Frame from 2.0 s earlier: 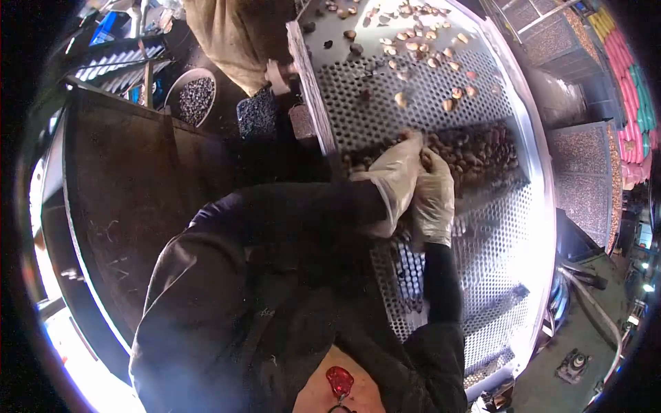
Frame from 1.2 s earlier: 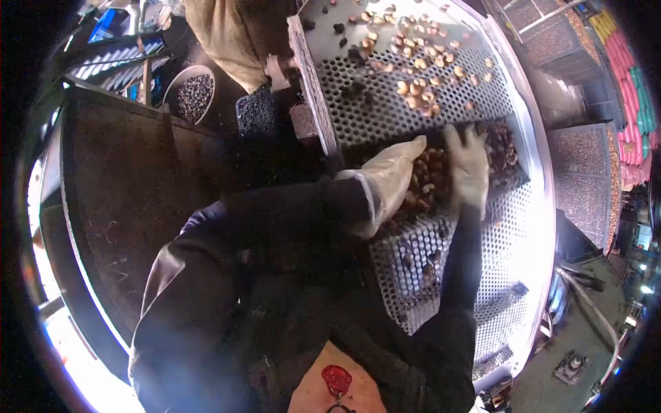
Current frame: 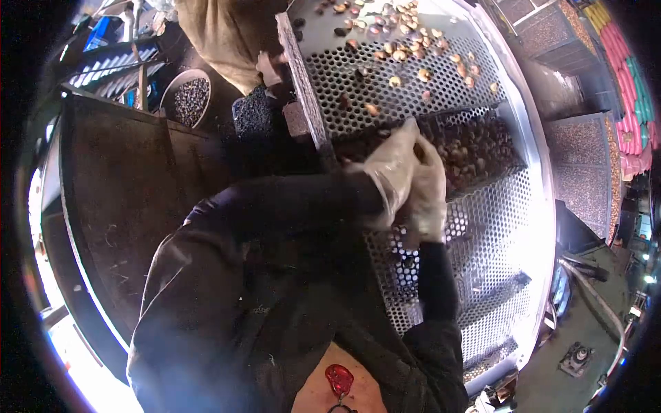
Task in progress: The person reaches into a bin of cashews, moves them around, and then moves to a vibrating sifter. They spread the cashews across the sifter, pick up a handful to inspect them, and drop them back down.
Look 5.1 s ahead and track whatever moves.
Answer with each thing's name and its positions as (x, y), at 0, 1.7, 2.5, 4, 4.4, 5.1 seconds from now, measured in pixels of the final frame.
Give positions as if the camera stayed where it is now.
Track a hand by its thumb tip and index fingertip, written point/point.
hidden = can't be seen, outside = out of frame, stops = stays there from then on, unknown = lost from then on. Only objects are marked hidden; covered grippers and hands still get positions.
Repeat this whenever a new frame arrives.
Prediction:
pile of brown cashews: (463, 155) (463, 155) (428, 174) (420, 177) (467, 154) (457, 156)
left hand: (403, 121)/(425, 128) (410, 138)/(432, 150) (409, 125)/(425, 150) (372, 136)/(412, 140) (411, 104)/(433, 124) (401, 130)/(426, 134)
right hand: (408, 137)/(408, 128) (410, 150)/(412, 138) (450, 129)/(474, 126) (442, 132)/(462, 129) (412, 116)/(403, 114) (415, 144)/(402, 144)

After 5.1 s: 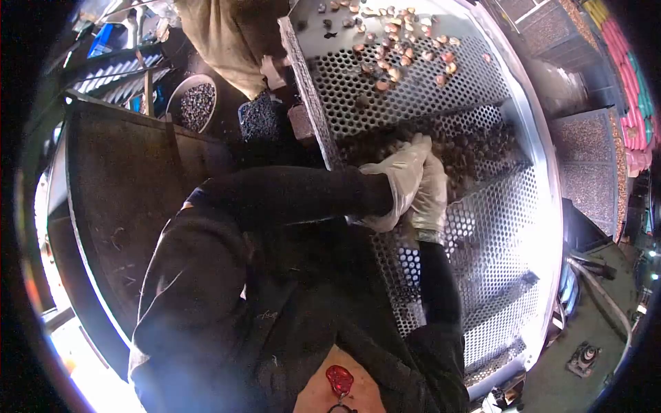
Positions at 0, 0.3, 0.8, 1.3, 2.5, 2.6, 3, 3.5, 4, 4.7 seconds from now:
pile of brown cashews: (463, 157) (424, 153) (398, 180) (397, 188) (410, 170) (419, 172) (440, 153) (395, 178) (433, 155) (414, 174)
left hand: (406, 132)/(431, 135) (404, 63)/(425, 78) (296, 35)/(311, 54) (225, 190)/(232, 193) (253, 110)/(246, 95) (243, 122)/(235, 110) (239, 138)/(229, 132) (224, 189)/(221, 196) (235, 206)/(231, 208) (226, 205)/(229, 206)
right hand: (420, 146)/(407, 146) (465, 86)/(457, 83) (420, 144)/(435, 135) (406, 131)/(399, 134) (474, 65)/(464, 85) (492, 76)/(492, 92) (395, 153)/(413, 150) (430, 82)/(414, 98) (379, 164)/(413, 147) (481, 108)/(480, 103)

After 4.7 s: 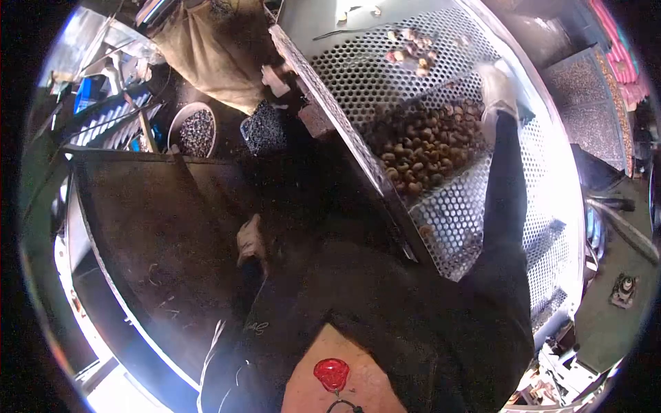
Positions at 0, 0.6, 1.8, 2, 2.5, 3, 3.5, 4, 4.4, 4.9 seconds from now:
pile of brown cashews: (429, 147) (433, 139) (430, 126) (430, 126) (448, 137) (428, 149) (438, 138) (426, 148) (446, 136) (423, 149)
left hand: (253, 219)/(255, 220) (259, 212)/(258, 209) (477, 120)/(465, 96) (454, 105)/(441, 81) (240, 184)/(234, 184) (248, 213)/(242, 213) (255, 214)/(249, 213) (253, 219)/(246, 218) (253, 216)/(246, 214) (251, 216)/(243, 213)
right hand: (475, 72)/(473, 67) (399, 149)/(404, 132) (556, 73)/(515, 47) (491, 75)/(493, 75) (397, 146)/(415, 135) (450, 45)/(448, 54) (379, 163)/(389, 151) (446, 53)/(445, 59) (381, 165)/(391, 158) (437, 55)/(433, 64)

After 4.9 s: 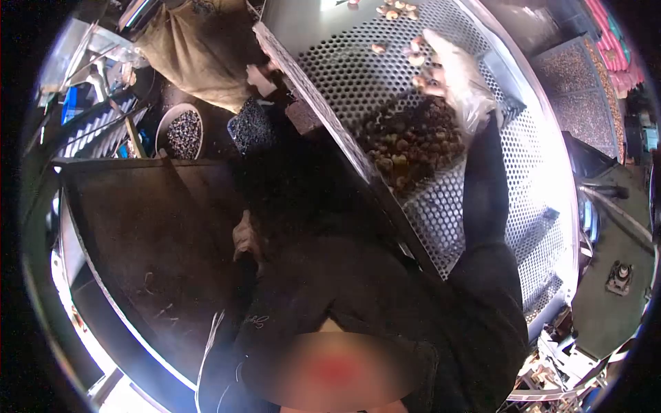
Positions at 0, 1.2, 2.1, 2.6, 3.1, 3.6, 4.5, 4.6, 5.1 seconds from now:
pile of brown cashews: (413, 142) (414, 146) (410, 140) (431, 125) (413, 142) (438, 119) (427, 127) (425, 124) (407, 145)
left hand: (243, 216)/(234, 214) (241, 226)/(230, 221) (242, 219)/(228, 212) (244, 212)/(230, 202) (246, 220)/(233, 210) (247, 213)/(240, 203) (246, 212)/(246, 204) (246, 212)/(246, 204) (246, 218)/(245, 212)
right hand: (425, 47)/(422, 56) (433, 82)/(442, 81) (442, 61)/(437, 74) (374, 156)/(381, 154) (437, 92)/(440, 85) (395, 126)/(392, 127) (389, 164)/(392, 160) (400, 142)/(399, 143) (418, 42)/(406, 49)

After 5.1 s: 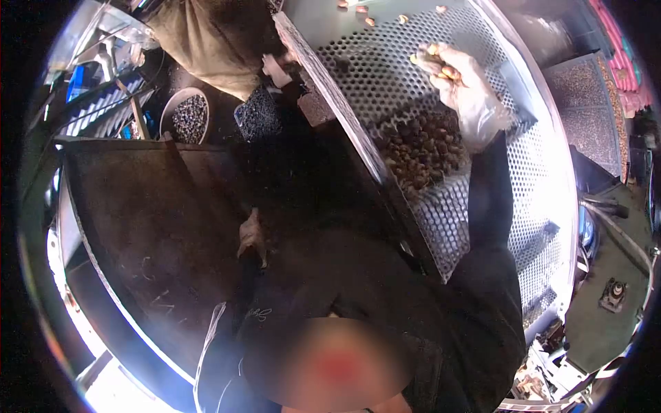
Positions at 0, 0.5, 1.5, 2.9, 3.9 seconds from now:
pile of brown cashews: (419, 147) (417, 144) (419, 145) (419, 145) (430, 130)
left hand: (248, 207)/(248, 201) (265, 205)/(265, 201) (255, 200)/(252, 197) (261, 198)/(256, 199) (255, 191)/(248, 194)
right hand: (440, 45)/(426, 50) (432, 129)/(447, 116) (430, 59)/(422, 70) (447, 40)/(435, 50) (406, 138)/(400, 143)

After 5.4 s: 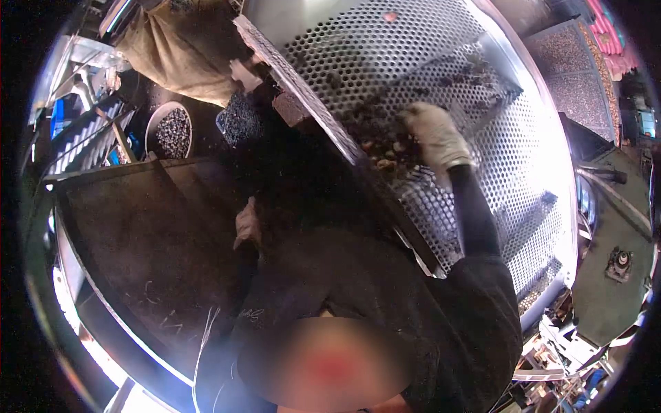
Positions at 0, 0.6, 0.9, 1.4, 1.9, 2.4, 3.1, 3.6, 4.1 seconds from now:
pile of brown cashews: (395, 147) (404, 132) (409, 127) (407, 113) (385, 140) stops
small handful of cashews: hidden hidden hidden hidden (420, 123) (434, 113) (386, 111) (392, 107) (357, 15)
left hand: (244, 206)/(248, 200) (236, 207)/(243, 203) (237, 206)/(245, 202) (252, 203)/(261, 203) (250, 207)/(253, 211) (249, 203)/(248, 210) (380, 95)/(360, 76) (323, 77)/(336, 77) (193, 154)/(201, 147)
right hand: (406, 114)/(408, 113) (458, 74)/(458, 81) (452, 57)/(453, 65) (380, 124)/(398, 108) (420, 100)/(405, 105) (459, 83)/(420, 73) (387, 69)/(364, 55) (399, 66)/(369, 62) outside/(427, 8)

